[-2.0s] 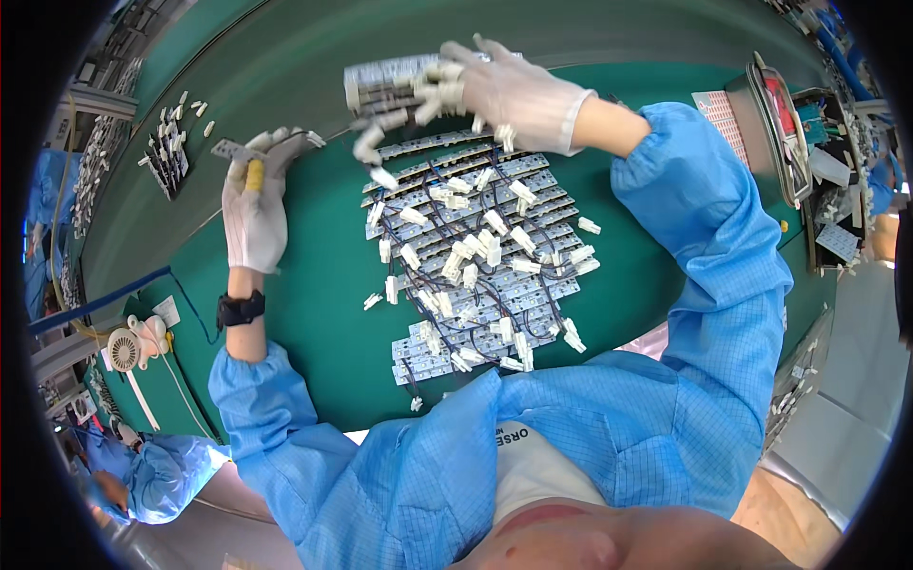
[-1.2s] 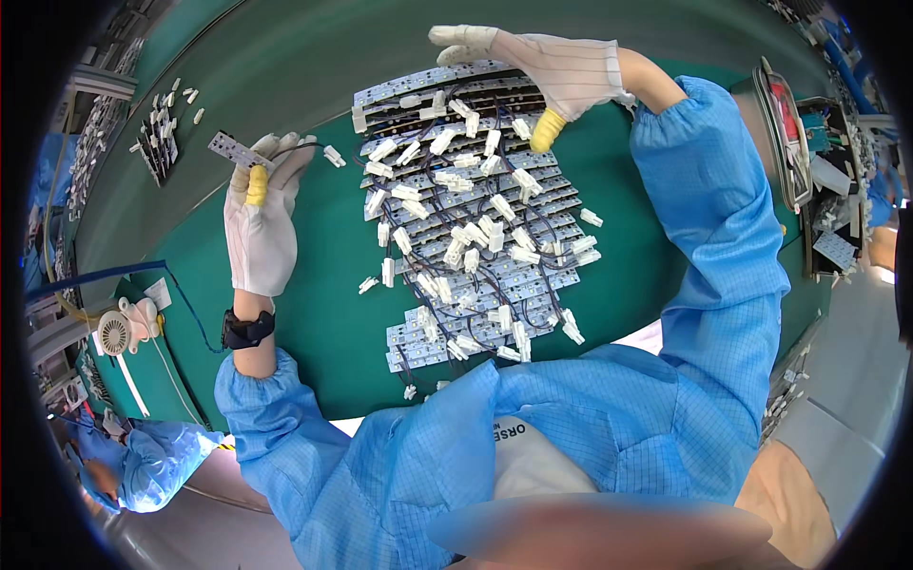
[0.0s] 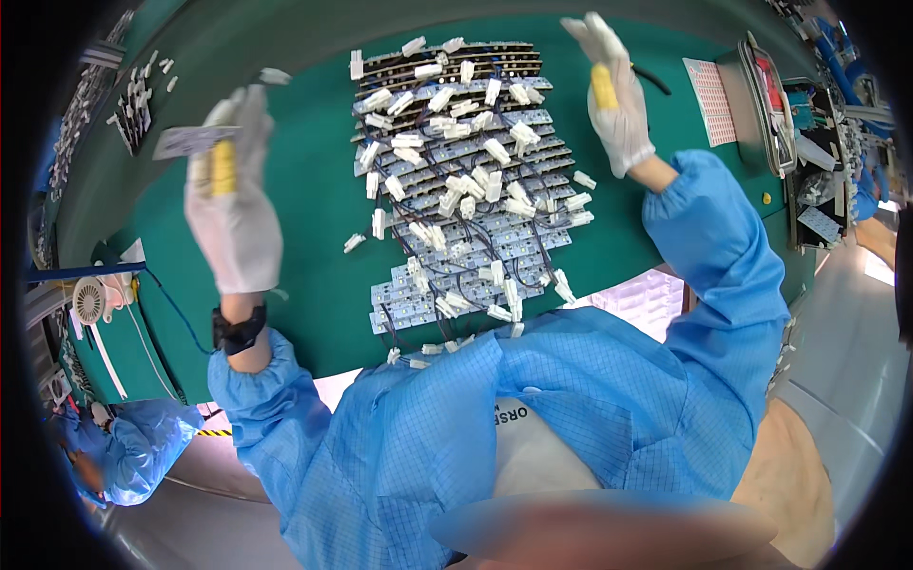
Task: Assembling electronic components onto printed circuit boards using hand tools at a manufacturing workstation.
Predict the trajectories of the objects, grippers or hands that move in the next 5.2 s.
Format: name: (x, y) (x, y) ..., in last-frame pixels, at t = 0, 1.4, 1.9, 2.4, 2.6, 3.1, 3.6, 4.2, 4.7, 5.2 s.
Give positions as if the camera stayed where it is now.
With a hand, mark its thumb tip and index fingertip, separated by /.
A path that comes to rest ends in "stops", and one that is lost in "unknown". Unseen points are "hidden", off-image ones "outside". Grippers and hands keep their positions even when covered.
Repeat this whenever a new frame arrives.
single LED circuit board with wire connectors: (197, 141) (410, 183) (402, 181) (392, 175) (392, 177) (394, 176) (393, 176) (395, 178) (182, 155) (278, 171)
cutting pliers with black and yellow handles: (639, 74) (639, 74) (634, 82) (508, 158) (499, 158) (501, 157) (500, 162) (496, 167) (606, 84) (619, 80)
left hand: (216, 147)/(234, 100) (389, 230)/(358, 163) (381, 229)/(336, 163) (383, 225)/(351, 177) (389, 226)/(368, 180) (385, 220)/(371, 178) (378, 219)/(365, 179) (382, 220)/(370, 181) (178, 185)/(156, 165) (251, 179)/(248, 136)
right hand: (595, 60)/(588, 21) (474, 197)/(443, 123) (645, 100)/(645, 59) (515, 200)/(524, 123) (508, 200)/(517, 123) (508, 196)/(519, 120) (508, 201)/(520, 123) (508, 210)/(518, 128) (613, 110)/(621, 68) (629, 95)/(635, 64)

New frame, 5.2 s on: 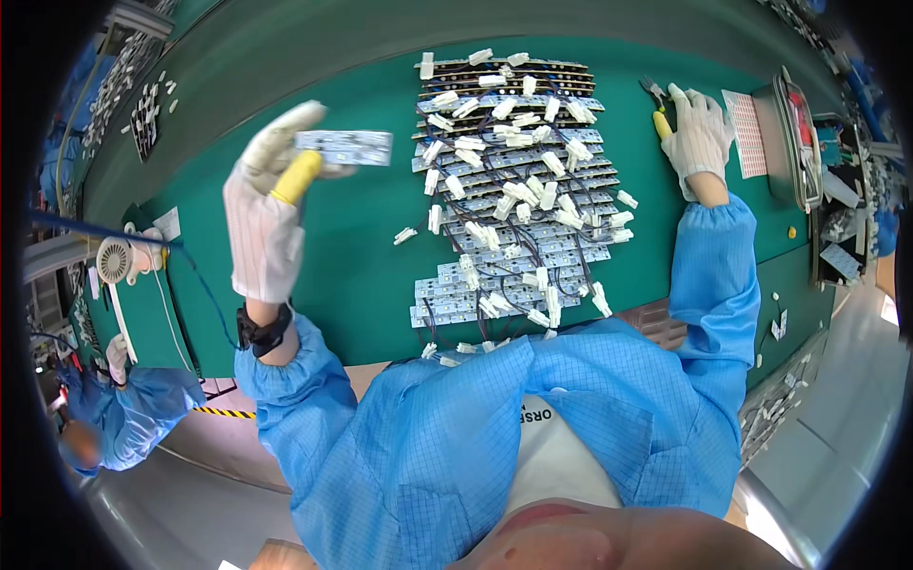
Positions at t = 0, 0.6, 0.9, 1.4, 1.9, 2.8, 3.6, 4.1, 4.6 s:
single LED circuit board with wire connectors: (344, 148) (443, 172) (482, 173) (481, 187) (483, 188) (469, 187) (470, 178) (494, 136) outside
left hand: (318, 151)/(316, 112) (405, 203)/(387, 136) (457, 219)/(423, 141) (454, 224)/(429, 156) (457, 226)/(424, 156) (443, 237)/(408, 163) (455, 212)/(424, 153) (469, 170)/(435, 114) (645, 92)/(760, 107)
right hand: (669, 118)/(676, 88) (628, 123)/(649, 50) (523, 193)/(514, 106) (524, 208)/(508, 136) (525, 218)/(513, 145) (518, 205)/(498, 138) (520, 194)/(505, 129) (545, 153)/(506, 101) outside

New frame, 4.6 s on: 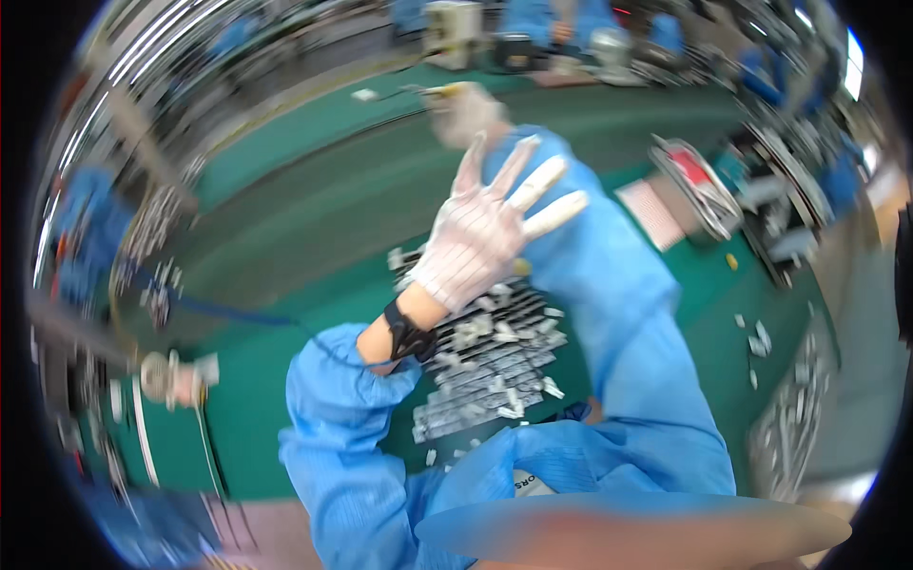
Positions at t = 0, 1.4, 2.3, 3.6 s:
single LED circuit board with wire connectors: (437, 91) (316, 223) (250, 207) (419, 321)
left hand: (491, 240)/(550, 203) (308, 233)/(327, 232) (247, 209)/(257, 203) (423, 354)/(399, 312)
right hand: (409, 124)/(414, 126) (362, 252)/(366, 194) (308, 458)/(275, 484) (442, 322)/(420, 293)

